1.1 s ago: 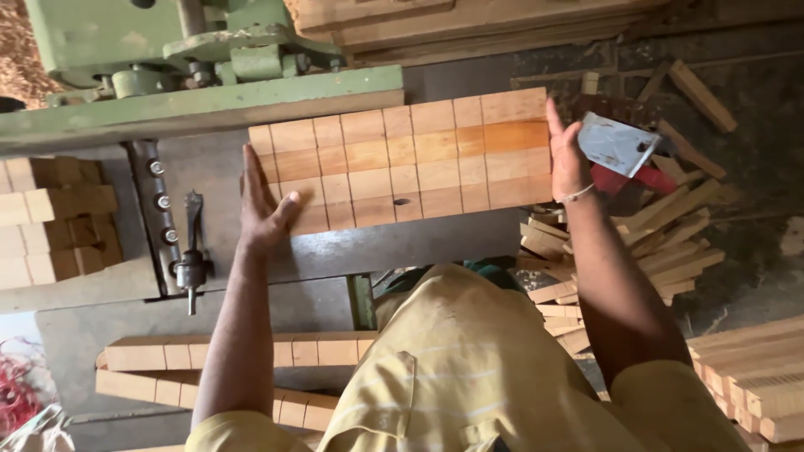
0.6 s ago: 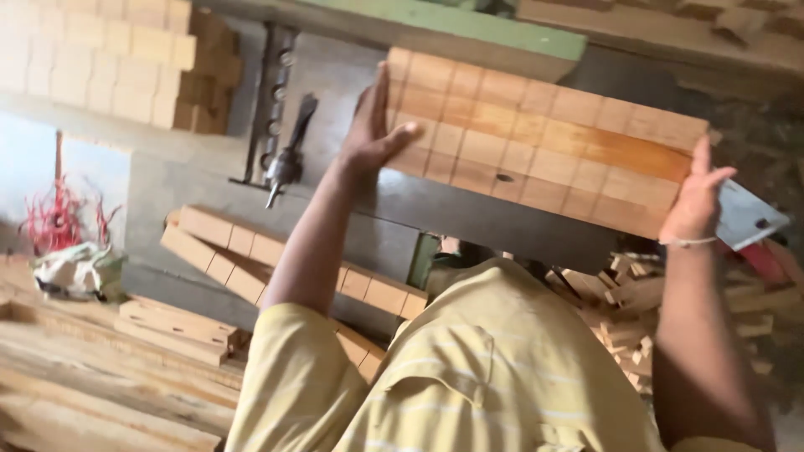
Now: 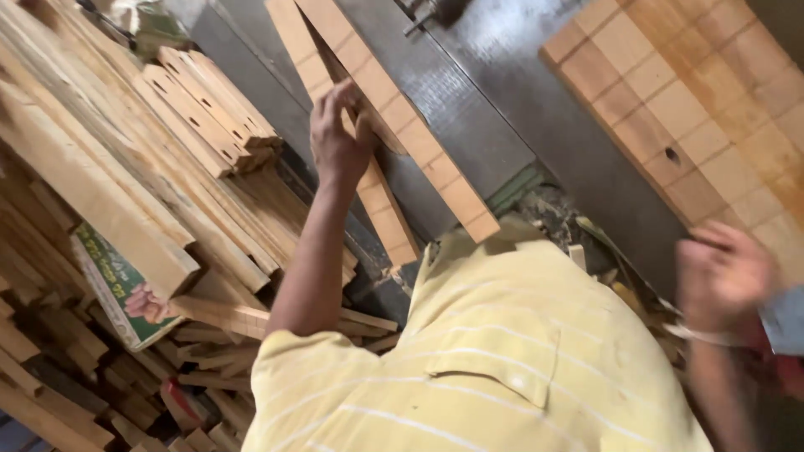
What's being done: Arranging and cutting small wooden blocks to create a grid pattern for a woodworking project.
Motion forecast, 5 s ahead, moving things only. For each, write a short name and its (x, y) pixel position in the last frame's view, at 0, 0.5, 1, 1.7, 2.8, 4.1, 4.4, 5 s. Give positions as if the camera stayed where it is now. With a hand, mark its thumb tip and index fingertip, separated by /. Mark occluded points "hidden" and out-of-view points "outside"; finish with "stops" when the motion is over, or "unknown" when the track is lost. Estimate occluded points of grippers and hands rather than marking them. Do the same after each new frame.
grooved wooden strip: (394, 110) (405, 93) (641, 26) (642, 199) (659, 183) (704, 209) (717, 224) (711, 221)
grooved wooden strip: (342, 132) (342, 132) (342, 132) (342, 132) (530, 138) (666, 227) (683, 246) (667, 240)
left hand: (368, 109)/(351, 78) (443, 134)/(409, 114) (547, 153)/(549, 96) (611, 186)/(652, 159) (474, 179)/(465, 131) (601, 213)/(668, 184) (611, 221)/(668, 186) (614, 237)/(684, 174)
right hand: (681, 245)/(695, 227) (479, 216)/(494, 194) (738, 303)/(752, 271) (713, 318)/(725, 309) outside (741, 345)/(725, 328) (771, 335)/(757, 321) (750, 332)/(753, 319)

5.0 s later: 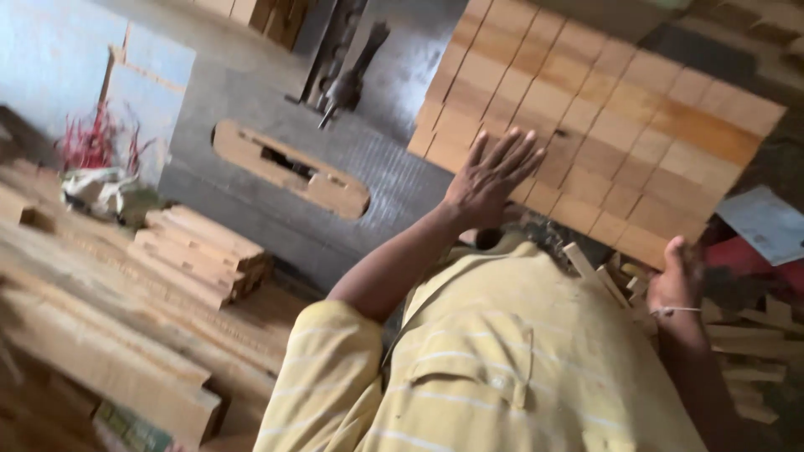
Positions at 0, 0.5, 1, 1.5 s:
grooved wooden strip: (559, 175) (589, 168) stops
grooved wooden strip: (548, 202) (578, 195) stops
metal drill chuck with shank: (349, 80) (352, 78) (655, 258) outside
left hand: (522, 217)/(539, 145) (352, 111)/(328, 84) (595, 268)/(613, 222) (640, 166)/(645, 86)
right hand: (683, 239)/(683, 227) (708, 320)/(704, 307) (661, 273)/(657, 249) outside

